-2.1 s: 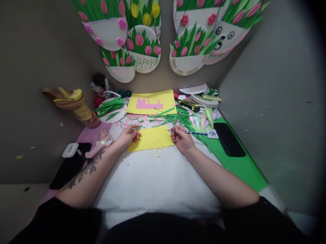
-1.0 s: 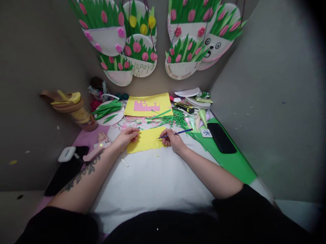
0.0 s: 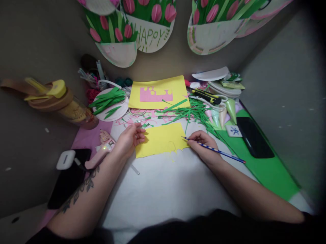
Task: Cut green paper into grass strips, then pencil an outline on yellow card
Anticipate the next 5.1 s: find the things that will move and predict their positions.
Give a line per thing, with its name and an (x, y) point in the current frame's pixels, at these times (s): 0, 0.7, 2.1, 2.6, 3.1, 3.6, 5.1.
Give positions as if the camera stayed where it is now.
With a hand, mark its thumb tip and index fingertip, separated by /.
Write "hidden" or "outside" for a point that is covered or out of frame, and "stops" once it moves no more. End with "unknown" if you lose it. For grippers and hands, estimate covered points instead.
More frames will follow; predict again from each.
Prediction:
blue patterned pencil: (213, 149) (217, 139) (205, 144) (204, 144) (207, 143) (210, 139) (204, 141)
left hand: (137, 124)/(141, 125) (143, 128)/(143, 126) (173, 168)/(175, 153) (173, 168)/(174, 152) unknown
right hand: (188, 141)/(190, 140) (195, 131)/(197, 130) (185, 142)/(183, 142) (185, 142)/(183, 143) (187, 146)/(185, 148) (190, 144)/(190, 145) (185, 142)/(183, 142)

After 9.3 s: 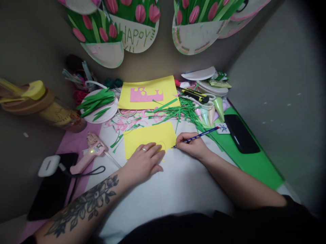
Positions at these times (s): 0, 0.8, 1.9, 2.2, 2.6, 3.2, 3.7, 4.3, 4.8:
right hand: (178, 144)/(177, 146) (179, 144)/(178, 145) (180, 143)/(178, 145) (179, 141)/(178, 142) (179, 141)/(178, 142) (178, 140)/(177, 141) (177, 139)/(176, 140) (177, 139)/(175, 140) (175, 139)/(173, 139)

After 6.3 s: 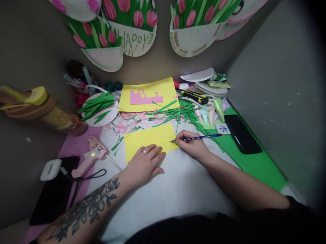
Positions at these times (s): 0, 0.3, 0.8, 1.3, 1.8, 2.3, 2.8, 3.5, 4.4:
blue patterned pencil: (196, 138) (193, 139) (195, 138) (203, 137) (191, 142) (190, 143) (184, 145) (191, 146) (190, 147)
small plain yellow card: (151, 141) (151, 141) (151, 141) (151, 141) (142, 144) stops
right hand: (177, 141)/(176, 142) (175, 141)/(173, 142) (177, 141)/(176, 142) (181, 136)/(181, 137) (171, 142)/(172, 142) (170, 144)/(172, 145) (174, 137)/(170, 136) (175, 146)/(176, 146) (174, 148)/(176, 149)

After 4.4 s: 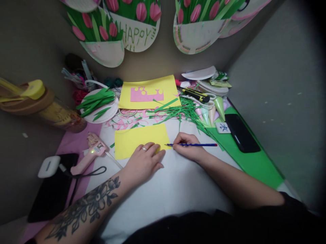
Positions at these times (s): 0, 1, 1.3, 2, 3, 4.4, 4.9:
right hand: (175, 146)/(176, 147) (178, 143)/(181, 144) (176, 142)/(179, 143) (177, 140)/(180, 141) (175, 142)/(174, 142) (175, 145)/(174, 146) (176, 145)/(175, 146)

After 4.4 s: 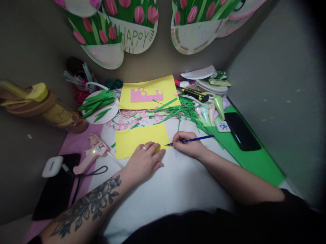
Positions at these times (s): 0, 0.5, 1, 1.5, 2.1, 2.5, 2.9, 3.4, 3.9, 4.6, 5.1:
blue patterned pencil: (190, 140) (190, 139) (192, 139) (191, 139) (193, 138) (201, 136) (198, 149) stops
right hand: (175, 144)/(174, 145) (176, 144)/(175, 145) (177, 145)/(176, 146) (177, 144)/(176, 145) (178, 144)/(177, 145) (182, 139)/(181, 139) (177, 148)/(179, 149) (176, 150)/(179, 152) (177, 149)/(179, 151) (177, 148)/(180, 150) (177, 147)/(180, 149)

